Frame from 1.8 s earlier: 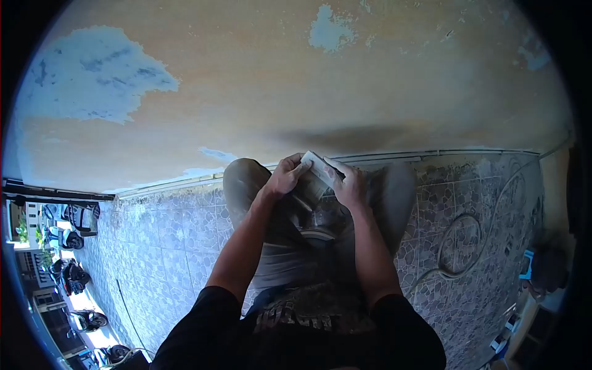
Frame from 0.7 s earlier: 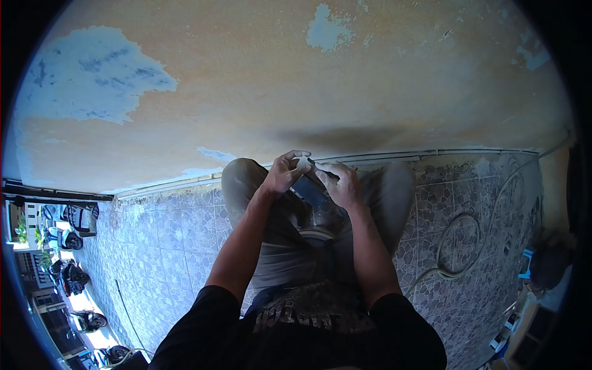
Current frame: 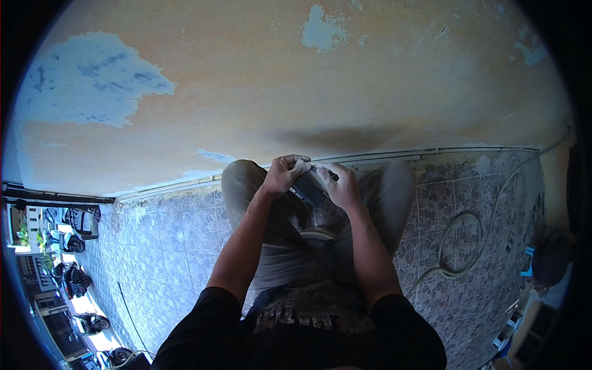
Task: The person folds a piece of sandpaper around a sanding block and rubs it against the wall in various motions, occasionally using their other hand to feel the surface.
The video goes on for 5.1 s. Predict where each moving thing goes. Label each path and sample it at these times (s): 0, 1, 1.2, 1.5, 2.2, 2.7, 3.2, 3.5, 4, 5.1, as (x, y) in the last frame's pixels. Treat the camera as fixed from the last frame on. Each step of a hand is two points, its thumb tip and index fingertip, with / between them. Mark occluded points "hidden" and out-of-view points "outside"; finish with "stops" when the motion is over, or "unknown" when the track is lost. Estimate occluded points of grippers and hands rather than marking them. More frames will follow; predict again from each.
sanding block with dark sandpaper: (316, 175) (316, 167) (315, 170) (314, 166) (314, 164) (315, 169) (326, 156) (327, 155) (314, 163) (314, 161)
left hand: (309, 165)/(309, 162) (308, 164)/(311, 162) (307, 162)/(310, 160) (306, 166)/(306, 155) (305, 166)/(307, 156) (305, 160)/(306, 157) (303, 161)/(301, 151) (306, 166)/(306, 166) (306, 160)/(304, 150) (304, 162)/(301, 145)
right hand: (319, 172)/(319, 166) (322, 169)/(325, 163) (319, 171)/(321, 162) (318, 178)/(317, 168) (316, 173)/(322, 158) (317, 175)/(322, 162) (328, 163)/(336, 157) (330, 163)/(338, 156) (321, 172)/(322, 162) (315, 171)/(324, 156)

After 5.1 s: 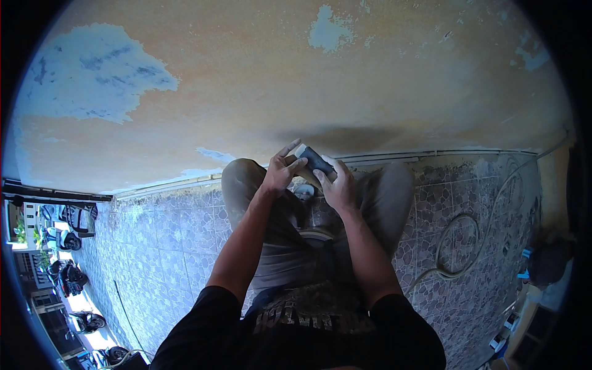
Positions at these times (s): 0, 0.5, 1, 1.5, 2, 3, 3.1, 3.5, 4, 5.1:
left hand: (305, 162)/(302, 145) (305, 160)/(303, 147) (299, 159)/(302, 142) (304, 161)/(302, 145) (303, 161)/(300, 146) (300, 155)/(300, 144) (299, 155)/(300, 144) (296, 153)/(294, 144) (297, 152)/(295, 147) (301, 155)/(306, 147)
right hand: (316, 171)/(326, 157) (317, 171)/(325, 159) (321, 169)/(329, 157) (325, 165)/(324, 161) (319, 169)/(324, 164) (326, 164)/(314, 167) (324, 164)/(315, 164) (308, 179)/(321, 158) stops

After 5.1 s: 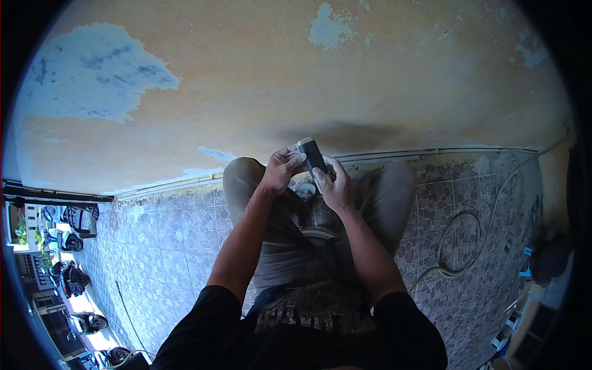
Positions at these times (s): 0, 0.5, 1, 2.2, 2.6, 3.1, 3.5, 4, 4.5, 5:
sanding block with dark sandpaper: (314, 159) (315, 159) (319, 168) (319, 165) (317, 166) (315, 170) stops
left hand: (303, 154)/(308, 145) (304, 155)/(312, 153) (307, 158)/(316, 157) (303, 165)/(310, 146) (306, 165)/(309, 147) (306, 169)/(311, 153) (306, 164)/(308, 151) (307, 166)/(307, 151) (298, 154)/(305, 152) (300, 155)/(306, 154)
right hand: (314, 169)/(324, 157) (317, 168)/(325, 158) (330, 161)/(320, 164) (313, 172)/(325, 161) (318, 169)/(326, 164) (321, 168)/(327, 167) (313, 176)/(322, 163) (313, 178)/(323, 163) stops

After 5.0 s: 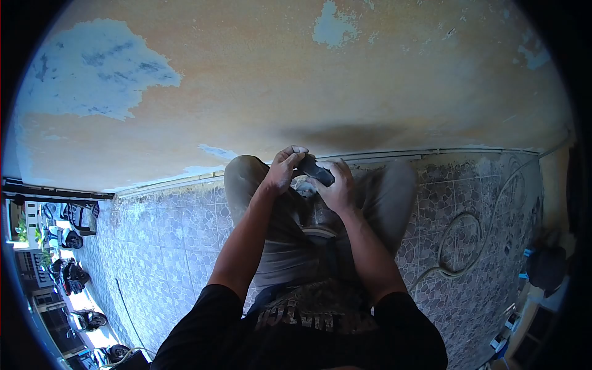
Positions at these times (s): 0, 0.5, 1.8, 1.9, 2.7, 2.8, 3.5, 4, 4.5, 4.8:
sanding block with dark sandpaper: (315, 169) (317, 163) (319, 167) (320, 167) (320, 169) (321, 169) (339, 158) outside (344, 14) (313, 82)
left hand: (301, 153)/(307, 152) (304, 152)/(308, 148) (311, 160)/(306, 149) (311, 160)/(307, 150) (312, 161)/(309, 153) (311, 159)/(308, 152) (300, 151)/(300, 151) (291, 153)/(292, 148) (283, 154)/(282, 149) (289, 151)/(288, 146)
right hand: (312, 179)/(320, 164) (323, 165)/(323, 164) (330, 160)/(319, 168) (330, 159)/(319, 168) (330, 161)/(317, 164) (330, 160)/(316, 162) (344, 154)/(338, 146) outside (322, 16)/outside (312, 88)/(307, 75)

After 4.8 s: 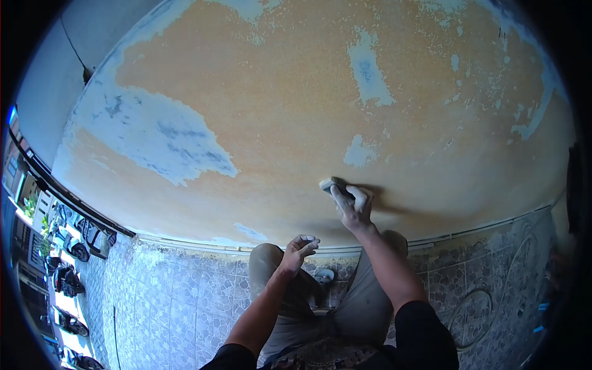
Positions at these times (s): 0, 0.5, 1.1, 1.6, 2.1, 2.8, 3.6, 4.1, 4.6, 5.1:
sanding block with dark sandpaper: (340, 190) (390, 179) (445, 130) (394, 120) (364, 126) (337, 188) (324, 202) (334, 201) (341, 186) (357, 169)
left hand: (315, 243)/(314, 239) (466, 253)/(478, 237) (413, 279)/(419, 267) (288, 224)/(270, 202) (287, 223)/(270, 200) (284, 223)/(266, 199) (285, 224)/(268, 201) (284, 225)/(269, 201) (283, 222)/(268, 199) (284, 227)/(270, 203)
right hand: (339, 194)/(336, 185) (395, 168)/(415, 155) (427, 133)/(454, 126) (372, 127)/(402, 111) (344, 131)/(374, 115) (339, 194)/(328, 185) (330, 201)/(321, 193) (336, 204)/(332, 193) (337, 193)/(340, 178) (346, 175)/(360, 159)

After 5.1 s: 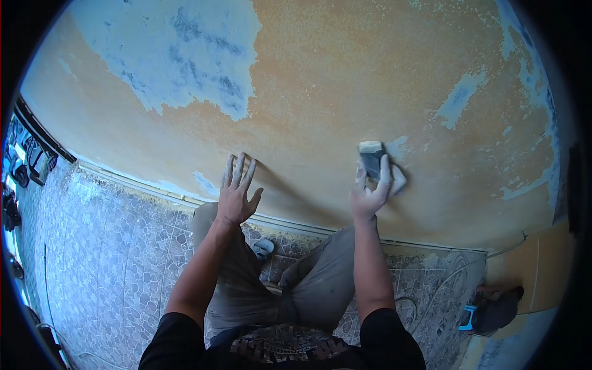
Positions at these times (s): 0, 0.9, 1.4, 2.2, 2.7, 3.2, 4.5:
sanding block with dark sandpaper: (376, 164) (402, 154) (308, 202) (297, 214) (288, 223) (302, 157) (377, 9)
left hand: (260, 192)/(255, 163) (259, 190)/(254, 160) (270, 200)/(262, 175) (294, 211)/(289, 193) (285, 216)/(288, 208) (312, 166)/(307, 146) (397, 49)/(415, 29)
right hand: (359, 164)/(384, 156) (384, 150)/(415, 149) (318, 203)/(304, 197) (308, 213)/(292, 208) (296, 220)/(289, 214) unknown

